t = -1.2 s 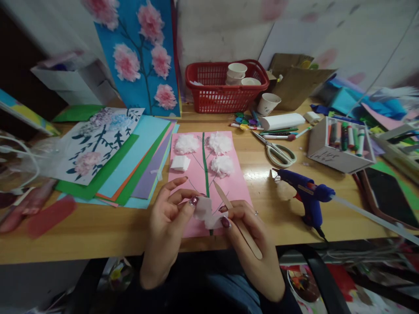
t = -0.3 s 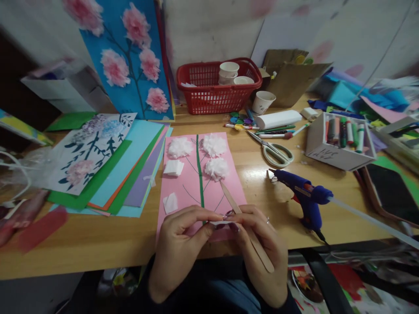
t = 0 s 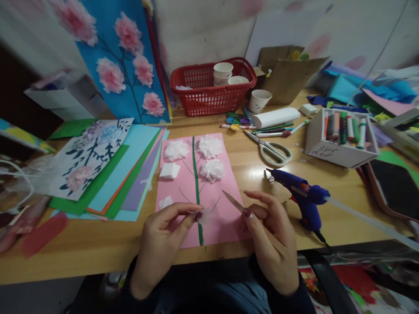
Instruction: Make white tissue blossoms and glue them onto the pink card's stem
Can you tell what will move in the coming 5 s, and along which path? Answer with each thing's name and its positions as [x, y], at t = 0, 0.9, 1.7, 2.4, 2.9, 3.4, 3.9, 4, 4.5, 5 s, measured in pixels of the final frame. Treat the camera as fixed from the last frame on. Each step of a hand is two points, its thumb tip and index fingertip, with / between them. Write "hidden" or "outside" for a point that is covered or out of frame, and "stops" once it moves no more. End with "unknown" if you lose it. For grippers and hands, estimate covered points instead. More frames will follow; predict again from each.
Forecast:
pointed wooden craft stick: [241, 208] [238, 189] [240, 191] [229, 183] [253, 203] [246, 222] [235, 250] [229, 242] [247, 234] [249, 237]
white tissue square: [206, 216] [216, 207] [214, 174] hidden hidden hidden hidden hidden hidden hidden
white tissue square: [166, 203] [166, 203] [166, 203] [166, 203] [166, 203] [167, 203] [182, 206] [194, 209] [208, 218] [214, 225]
left hand: [195, 211]/[202, 209] [213, 201]/[214, 206] [208, 179]/[210, 174] [201, 206]/[201, 177] [177, 185]/[178, 181] [162, 201]/[161, 200] [185, 209]/[170, 198] [196, 212]/[186, 196] [210, 221]/[201, 227] [208, 227]/[208, 235]
right hand: [248, 210]/[245, 194] [235, 187]/[230, 177] [239, 187]/[233, 178] [231, 184]/[230, 175] [249, 194]/[255, 191] unknown

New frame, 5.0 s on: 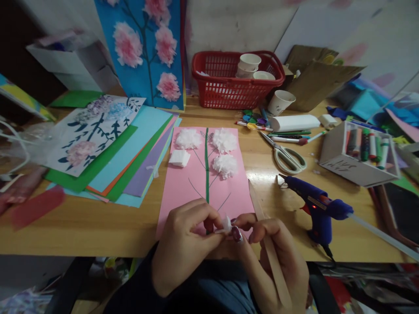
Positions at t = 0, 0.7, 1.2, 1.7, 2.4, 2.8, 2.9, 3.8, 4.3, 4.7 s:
pointed wooden craft stick: [269, 244] [273, 245] [273, 243] [269, 241] [251, 226] [254, 216] [253, 213] [274, 199] [256, 190] [259, 184]
white tissue square: [226, 225] [228, 226] [231, 228] [231, 219] [183, 202] [179, 198] hidden hidden hidden hidden
white tissue square: hidden hidden hidden hidden [210, 215] [219, 205] [217, 212] [193, 191] [192, 199] [194, 199]
left hand: [218, 225]/[220, 235] [223, 228]/[222, 237] [227, 227]/[223, 240] [225, 221]/[221, 201] [176, 195]/[178, 185] [179, 198]/[188, 190] [194, 205]/[202, 190] [201, 186]/[199, 183] [198, 191]/[195, 187] [198, 191]/[191, 193]
right hand: [238, 235]/[250, 247] [243, 236]/[256, 247] [243, 237]/[256, 245] [240, 229]/[255, 242] [229, 219]/[240, 230] [232, 210]/[243, 218] [232, 215]/[243, 223] [300, 188]/[255, 193] [265, 179]/[241, 190] [263, 172]/[245, 182]

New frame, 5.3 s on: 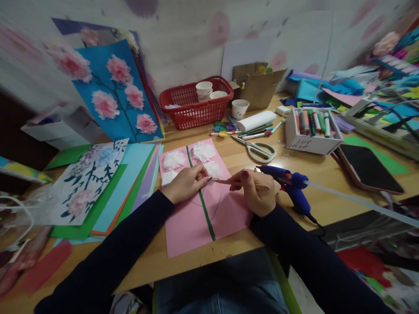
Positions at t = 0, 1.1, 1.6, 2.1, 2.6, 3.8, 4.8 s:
pointed wooden craft stick: [238, 184] [228, 181] [245, 191] [237, 195] [223, 190] [219, 191] hidden
white tissue square: hidden hidden [193, 196] [202, 182] [208, 176] hidden hidden
left hand: [210, 179]/[206, 181] [210, 198]/[198, 183] [205, 172]/[200, 181] [203, 187]/[203, 176] [203, 180]/[207, 171] [204, 196]/[203, 167] [168, 181]/[168, 173]
right hand: [241, 171]/[226, 184] [227, 174]/[221, 183] [259, 176]/[236, 189] [245, 185]/[228, 197] [224, 184]/[218, 193] [218, 187]/[215, 197] unknown

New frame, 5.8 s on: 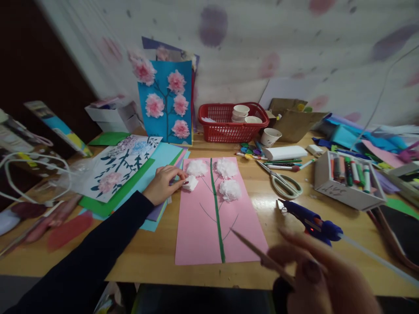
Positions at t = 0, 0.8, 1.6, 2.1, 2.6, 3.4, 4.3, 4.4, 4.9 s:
pointed wooden craft stick: [265, 257] [252, 224] [251, 225] [266, 228] [260, 229] stops
left hand: [185, 181]/[184, 182] [186, 184]/[186, 181] [190, 183]/[189, 182] [189, 179]/[187, 182] [188, 182]/[188, 184] [188, 179]/[188, 181] [188, 179]/[189, 180] [189, 179]/[189, 181] [186, 172]/[186, 169]
right hand: [276, 244]/[270, 220] [248, 216]/[240, 210] [246, 218]/[238, 212] [261, 223]/[246, 213] [255, 223]/[239, 219] [253, 222]/[237, 220] stops

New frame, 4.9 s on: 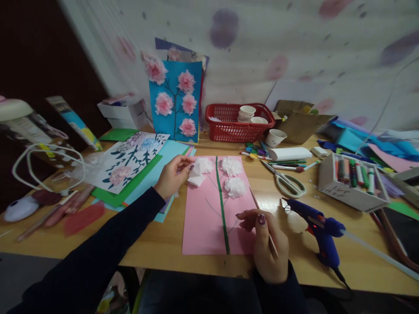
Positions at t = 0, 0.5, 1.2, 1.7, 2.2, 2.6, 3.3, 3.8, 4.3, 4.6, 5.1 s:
pointed wooden craft stick: [264, 222] [253, 228] [254, 228] [258, 228] [256, 232] [254, 231] [252, 248] [271, 232] [265, 224] [260, 220] [250, 206]
white tissue square: [196, 168] [226, 216] [227, 217] [229, 214] [231, 216] [227, 216] [204, 229] stops
white tissue square: hidden hidden hidden hidden hidden [221, 208] [209, 191] [238, 198] [237, 195] hidden hidden
left hand: [193, 168]/[193, 165] [230, 218]/[226, 203] [230, 226]/[226, 205] [197, 176]/[196, 171] [226, 213]/[232, 216] [217, 203]/[222, 205] [212, 188]/[207, 184] [242, 199]/[242, 202] [229, 202]/[234, 192] [229, 218]/[229, 185] [226, 217]/[229, 185]
right hand: [258, 217]/[243, 216] [234, 224]/[241, 232] [238, 224]/[247, 236] [241, 221]/[248, 235] [237, 222]/[245, 237] [235, 223]/[243, 238] [247, 245]/[228, 230] [272, 224]/[254, 219] [262, 214]/[249, 211] [257, 212]/[246, 209] [252, 204]/[243, 206]

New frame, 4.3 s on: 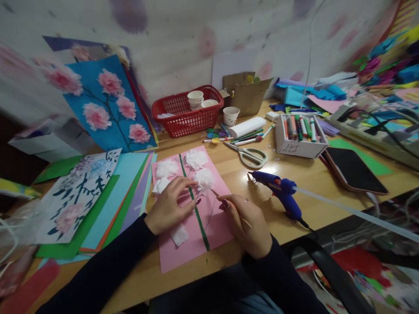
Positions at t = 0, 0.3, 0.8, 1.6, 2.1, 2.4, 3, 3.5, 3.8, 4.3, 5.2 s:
pointed wooden craft stick: [230, 208] [226, 205] [215, 195] [231, 197] [239, 215] [212, 201] [214, 218] stops
white tissue square: [179, 235] [179, 235] [179, 235] [179, 235] [180, 233] [184, 221] [192, 219] [188, 220] [189, 217] stops
left hand: [196, 199]/[200, 186] [201, 214]/[195, 180] [199, 214]/[194, 180] [190, 207]/[189, 190] [184, 227]/[177, 225] [187, 217]/[180, 207] [190, 218]/[188, 215] [190, 223]/[180, 225] [191, 231]/[182, 233] [192, 230]/[182, 225] [187, 219]/[192, 220]
right hand: [225, 200]/[215, 201] [221, 199]/[213, 199] [216, 193]/[211, 197] [230, 186]/[218, 192] [252, 198]/[232, 214] [215, 219]/[202, 218] [196, 221]/[209, 232] [194, 226]/[202, 235] [191, 225]/[205, 234] [195, 221]/[212, 231] [195, 221]/[209, 231]

